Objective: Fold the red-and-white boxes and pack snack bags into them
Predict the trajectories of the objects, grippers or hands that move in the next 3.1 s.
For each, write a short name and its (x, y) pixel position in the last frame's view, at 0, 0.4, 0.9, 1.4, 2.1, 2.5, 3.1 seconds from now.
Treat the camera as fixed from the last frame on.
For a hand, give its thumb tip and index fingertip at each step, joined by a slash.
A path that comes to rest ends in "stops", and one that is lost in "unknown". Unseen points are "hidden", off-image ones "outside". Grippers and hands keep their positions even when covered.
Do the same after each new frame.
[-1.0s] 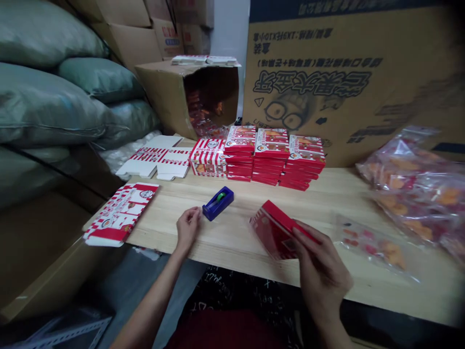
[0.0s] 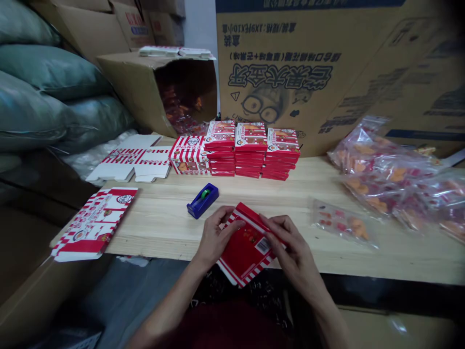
red-and-white striped box: (245, 246) (236, 248) (234, 229) (232, 227) (236, 232) (241, 234) (243, 234)
clear snack bag: (343, 223) (343, 223) (348, 219) (286, 239) (165, 250) (181, 253) (202, 235)
left hand: (244, 221)/(242, 213) (249, 214)/(250, 216) (251, 209)/(251, 199) (265, 236)/(275, 232) (165, 254)/(160, 248) (180, 254)/(183, 245) (199, 229)/(194, 219)
right hand: (271, 235)/(263, 216) (276, 227)/(270, 222) (334, 224)/(328, 212) (308, 256)/(306, 232) (238, 249)/(223, 215) (241, 253)/(226, 216) (241, 252)/(233, 215)

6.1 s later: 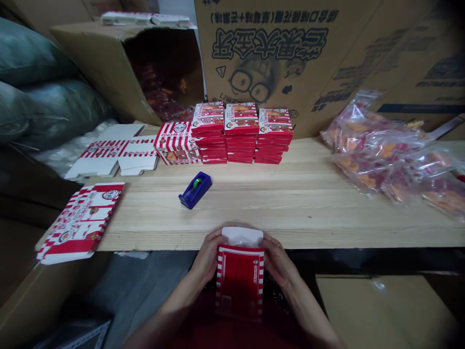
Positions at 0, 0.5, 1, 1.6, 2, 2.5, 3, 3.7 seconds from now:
red-and-white striped box: (240, 277) (241, 276) (241, 279) (242, 275) (242, 276) (240, 278) (253, 242) (242, 217)
left hand: (232, 239)/(236, 229) (229, 238)/(235, 237) (233, 239)/(237, 239) (238, 236)/(243, 233) (234, 241)/(246, 237) (232, 246)/(242, 241) (185, 193)/(185, 193) (188, 190)/(187, 195)
right hand: (267, 246)/(259, 233) (264, 244)/(254, 240) (255, 244)/(248, 241) (250, 237)/(246, 234) (258, 242)/(245, 237) (251, 251)/(242, 241) (270, 225)/(265, 219) (255, 215)/(248, 206)

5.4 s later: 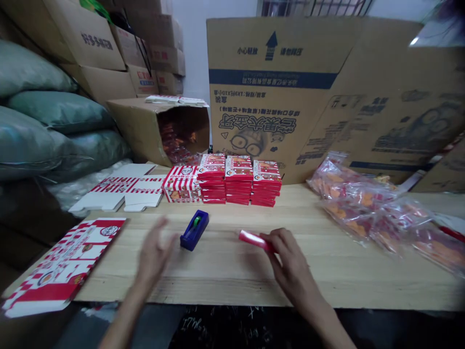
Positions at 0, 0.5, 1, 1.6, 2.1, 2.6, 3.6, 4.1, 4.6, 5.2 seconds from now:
red-and-white striped box: (257, 242) (270, 164) (268, 168) stops
red-and-white striped box: (67, 264) (106, 244) (138, 228) (239, 291) (247, 291) (243, 295) (235, 333) (238, 333) (238, 339) (239, 344)
right hand: (272, 248)/(258, 236) (276, 176)/(267, 173) (253, 211)/(254, 200) (245, 300)/(238, 289) (255, 288)/(252, 279) (253, 295)/(248, 284) (253, 289)/(250, 270) (254, 275)/(252, 273) (254, 277)/(246, 270) (250, 283)/(243, 276)

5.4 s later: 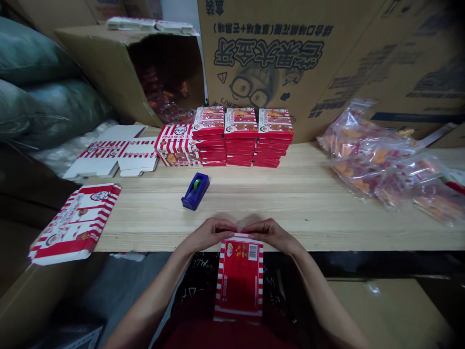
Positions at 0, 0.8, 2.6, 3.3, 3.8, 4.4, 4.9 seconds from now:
red-and-white striped box: (240, 276) (241, 280) (235, 230) (242, 208) (234, 237) (230, 216) (230, 218)
clear snack bag: hidden hidden hidden hidden hidden (356, 168) (340, 170)
clear snack bag: hidden hidden hidden hidden hidden (393, 181) (379, 181)
left hand: (236, 235)/(240, 231) (234, 241)/(244, 237) (181, 204)/(178, 212) (243, 206)/(222, 185) (232, 206)/(236, 202) (224, 201)/(222, 193) unknown
right hand: (249, 238)/(243, 231) (255, 239)/(245, 236) (268, 212)/(269, 202) (258, 221)/(249, 212) (261, 209)/(253, 200) (341, 184)/(353, 171) (335, 173)/(341, 168)

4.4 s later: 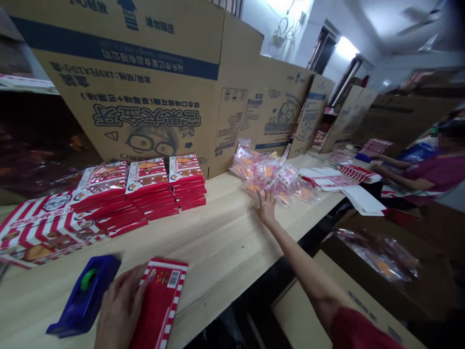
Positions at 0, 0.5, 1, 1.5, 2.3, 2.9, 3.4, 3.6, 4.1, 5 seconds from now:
red-and-white striped box: (158, 302) (156, 309) (153, 317) (149, 328) (132, 348) (173, 309) (177, 311) (176, 315) (161, 325) (158, 338)
clear snack bag: (257, 189) (249, 193) (209, 218) (204, 219) outside outside outside outside outside (151, 331)
clear snack bag: (278, 192) (273, 193) (239, 205) (238, 209) stops
right hand: (254, 205)/(256, 192) (248, 197)/(250, 191) (228, 229)/(224, 214) (210, 223)/(202, 218) outside/(128, 304) (178, 343)/(146, 300) outside/(148, 304) outside/(144, 308) outside/(136, 304) (188, 306)/(183, 286)

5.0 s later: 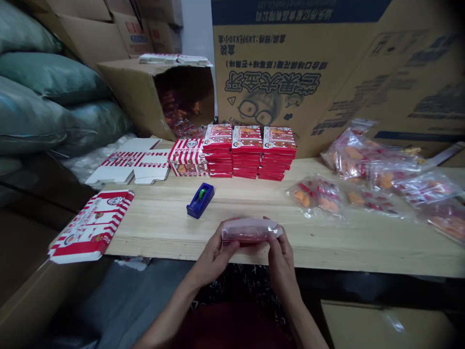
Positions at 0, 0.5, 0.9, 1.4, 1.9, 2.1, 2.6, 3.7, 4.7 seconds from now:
red-and-white striped box: (250, 238) (248, 235) (244, 250) (242, 287) (243, 287) (242, 288) (243, 284) (246, 282) (240, 226)
left hand: (237, 240)/(241, 222) (230, 226)/(236, 211) (229, 228)/(237, 221) (234, 252)/(238, 245) (235, 249)/(241, 246) (235, 250)/(242, 249) (241, 245)/(246, 245) (209, 218)/(207, 207) unknown
right hand: (272, 234)/(266, 222) (265, 227)/(265, 231) (270, 231)/(257, 227) (257, 252)/(255, 248) (262, 253)/(254, 249) (261, 251)/(251, 252) (253, 249)/(246, 244) (254, 249)/(250, 245) (252, 224)/(244, 217)

